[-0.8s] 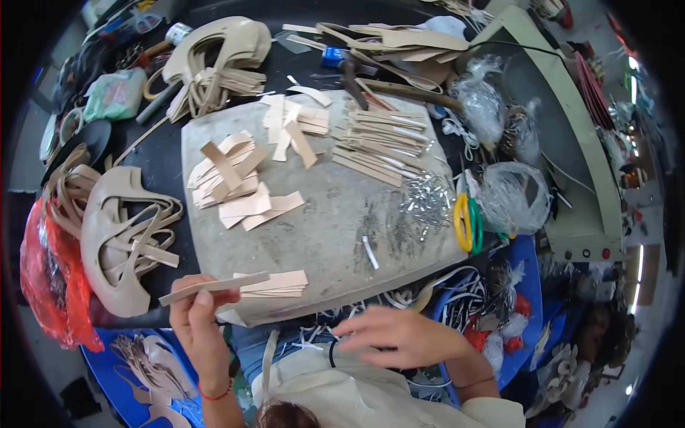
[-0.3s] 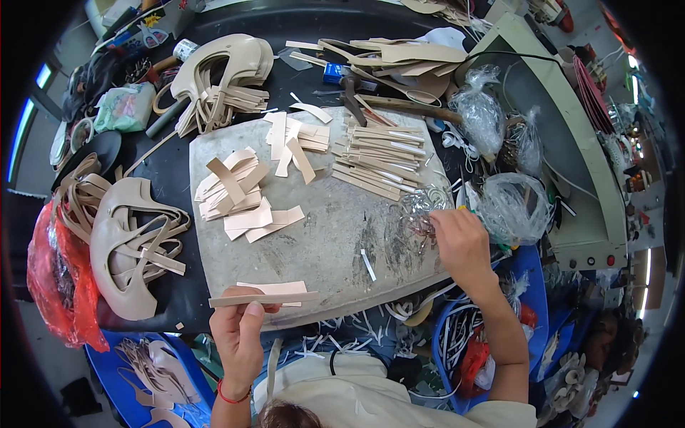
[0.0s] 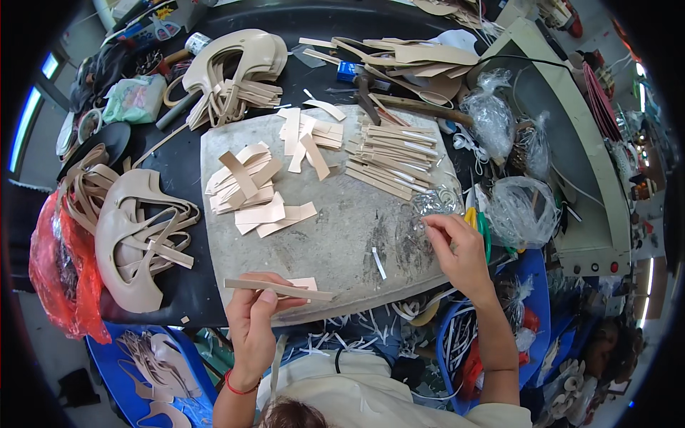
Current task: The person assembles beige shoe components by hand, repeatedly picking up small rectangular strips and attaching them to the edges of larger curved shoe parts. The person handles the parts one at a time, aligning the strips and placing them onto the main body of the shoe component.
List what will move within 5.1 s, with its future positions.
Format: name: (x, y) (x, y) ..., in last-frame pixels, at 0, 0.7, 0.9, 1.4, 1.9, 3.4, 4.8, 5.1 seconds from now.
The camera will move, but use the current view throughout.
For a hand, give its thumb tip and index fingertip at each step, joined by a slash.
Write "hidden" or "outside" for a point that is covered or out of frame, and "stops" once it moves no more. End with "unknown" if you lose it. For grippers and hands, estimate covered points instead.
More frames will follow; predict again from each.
narrow beige strip: (278, 288) (284, 287) (289, 286) (288, 286) (292, 286) (291, 287) (206, 322) (210, 324)
curved beige shoe upper: (108, 241) (108, 241) (108, 241) (108, 241) (108, 241) (113, 255) (137, 239) (144, 235)
left hand: (265, 289)/(280, 284) (277, 291)/(290, 282) (282, 289)/(294, 281) (287, 290)/(298, 283) (275, 288)/(290, 278) (133, 324)/(130, 292) (192, 326)/(190, 309) (197, 324)/(193, 314)
right hand: (431, 232)/(429, 220) (405, 247)/(395, 233) (410, 249)/(403, 234) (329, 295)/(329, 284) (341, 299)/(350, 280) (307, 295)/(300, 284) (208, 322)/(208, 315) (212, 326)/(210, 320)

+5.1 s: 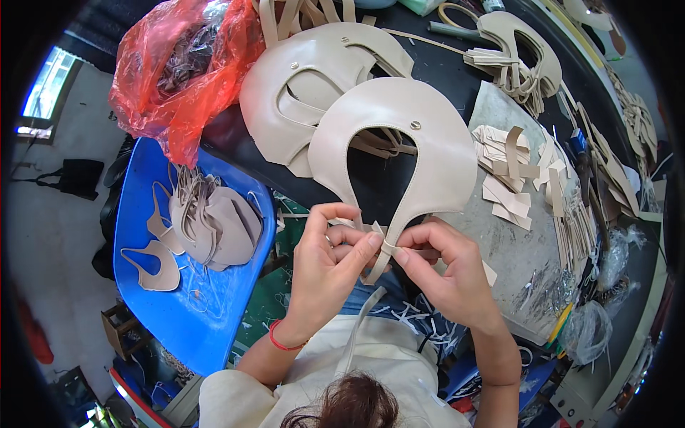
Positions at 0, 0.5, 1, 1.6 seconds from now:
narrow beige strip: (394, 249) (411, 257) (408, 258) (405, 265)
curved beige shoe upper: (396, 105) (414, 112) (415, 116) (415, 125)
left hand: (374, 238)/(365, 220) (389, 257)/(390, 246) (396, 264)/(393, 253) (394, 272)/(390, 262)
right hand: (402, 254)/(401, 246) (420, 265)/(441, 253) (420, 261)/(441, 248) (414, 274)/(435, 251)

